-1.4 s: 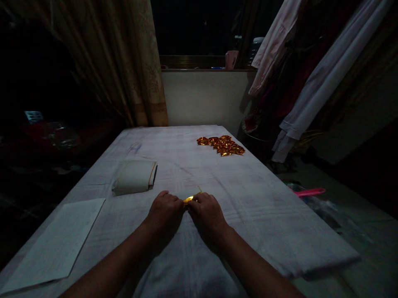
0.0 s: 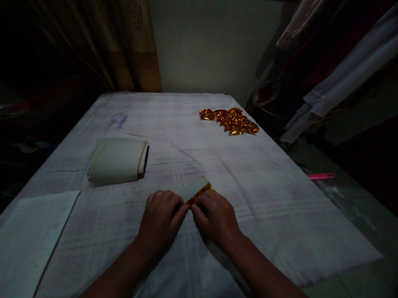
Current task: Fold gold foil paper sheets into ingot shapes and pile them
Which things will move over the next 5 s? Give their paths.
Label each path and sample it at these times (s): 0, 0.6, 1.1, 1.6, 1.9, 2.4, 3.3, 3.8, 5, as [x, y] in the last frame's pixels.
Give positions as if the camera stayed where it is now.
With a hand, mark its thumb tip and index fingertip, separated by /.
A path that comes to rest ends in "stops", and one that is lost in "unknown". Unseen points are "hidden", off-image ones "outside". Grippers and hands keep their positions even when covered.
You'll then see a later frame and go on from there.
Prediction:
left hand: [186, 206]/[180, 211] [185, 204]/[179, 209] [184, 203]/[180, 209] [179, 203]/[180, 205] [185, 214]/[192, 208] [184, 225]/[190, 206] [195, 217]/[196, 201] [178, 207]/[188, 202] [187, 219]/[195, 203]
right hand: [195, 205]/[195, 209] [195, 204]/[196, 206] [190, 204]/[196, 206] [199, 206]/[201, 207] [199, 205]/[200, 206] [198, 205]/[199, 204] [215, 198]/[205, 188] [209, 206]/[202, 198] [203, 201]/[202, 203]

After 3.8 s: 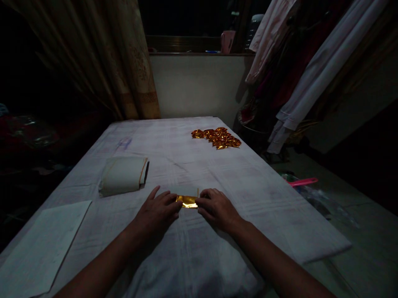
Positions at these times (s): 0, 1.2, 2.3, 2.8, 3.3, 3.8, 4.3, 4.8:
left hand: [173, 211]/[182, 205] [180, 221]/[187, 206] [182, 220]/[189, 205] [183, 220]/[189, 207] [186, 220]/[190, 206] [182, 223]/[188, 209] [181, 219]/[190, 209] [167, 211]/[174, 211]
right hand: [200, 209]/[194, 203] [194, 204]/[193, 207] [192, 198]/[193, 202] [191, 199]/[193, 201] [191, 200]/[193, 200] [196, 197]/[194, 200] [193, 211]/[187, 206] [193, 211]/[188, 205]

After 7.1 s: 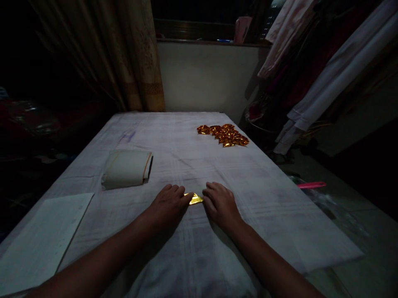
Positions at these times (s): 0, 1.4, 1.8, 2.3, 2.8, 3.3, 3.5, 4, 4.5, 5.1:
gold foil paper sheet: [193, 199] [188, 199] [186, 200] [187, 201] [188, 200] [197, 202] [195, 200] [186, 196] [186, 189] [186, 193]
left hand: [185, 204]/[191, 199] [172, 210]/[179, 209] [170, 215]/[178, 211] [168, 217]/[177, 212] [173, 214]/[176, 213] [193, 206]/[194, 198] [190, 207]/[191, 205] [187, 220]/[193, 208] [181, 209]/[188, 201] [184, 217]/[188, 206]
right hand: [205, 197]/[200, 192] [196, 207]/[194, 193] [183, 214]/[176, 201] [186, 212]/[182, 196] [201, 212]/[197, 193] [212, 208]/[202, 192] [216, 210]/[202, 193] [205, 202]/[193, 193] [193, 198]/[193, 201] [193, 206]/[193, 206]

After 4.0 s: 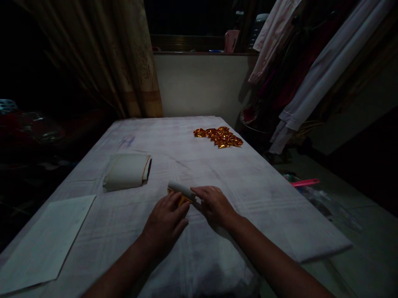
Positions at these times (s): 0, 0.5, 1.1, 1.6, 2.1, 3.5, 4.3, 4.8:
left hand: [184, 217]/[190, 206] [178, 207]/[185, 199] [181, 214]/[185, 205] [181, 218]/[185, 204] [181, 219]/[185, 203] [183, 220]/[186, 207] [177, 207]/[177, 206] [174, 200]/[179, 196]
right hand: [201, 200]/[190, 191] [190, 197]/[190, 200] [190, 204]/[190, 204] [188, 201]/[188, 201] [186, 199]/[188, 199] [187, 199]/[189, 195] [201, 194]/[193, 187] [196, 198]/[191, 196]

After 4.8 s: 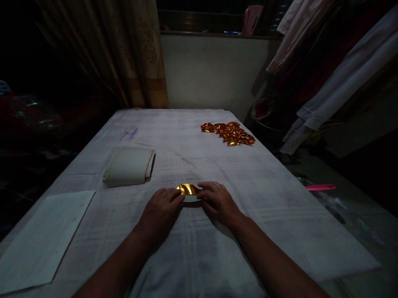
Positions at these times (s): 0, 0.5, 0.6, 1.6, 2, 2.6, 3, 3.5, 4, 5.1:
left hand: [179, 202]/[185, 197] [188, 216]/[196, 208] [188, 215]/[194, 203] [189, 215]/[194, 202] [189, 215]/[194, 203] [190, 216]/[194, 205] [188, 217]/[194, 206] [160, 202]/[164, 200] [170, 202]/[173, 198] [174, 197]/[171, 202]
right hand: [203, 200]/[197, 198] [199, 205]/[193, 202] [198, 206]/[192, 203] [201, 198]/[195, 196] [198, 197]/[193, 196] [197, 197]/[194, 197] [195, 199]/[193, 197] [196, 198]/[194, 197] [193, 208]/[187, 203] [196, 194]/[195, 197]

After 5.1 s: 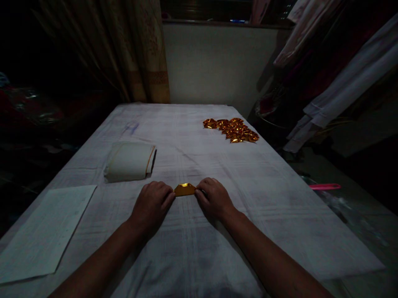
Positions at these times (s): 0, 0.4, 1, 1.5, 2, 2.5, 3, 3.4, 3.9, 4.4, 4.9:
left hand: [174, 194]/[171, 198] [175, 190]/[168, 197] [174, 194]/[185, 187] [170, 196]/[180, 188] [159, 206]/[167, 194] [174, 203]/[180, 186] [176, 193]/[180, 189] [174, 188]/[175, 191] [173, 190]/[171, 190] [172, 190]/[171, 192] [175, 210]/[178, 192]
right hand: [197, 191]/[196, 194] [196, 186]/[197, 189] [198, 185]/[195, 184] [185, 197]/[185, 181] unknown

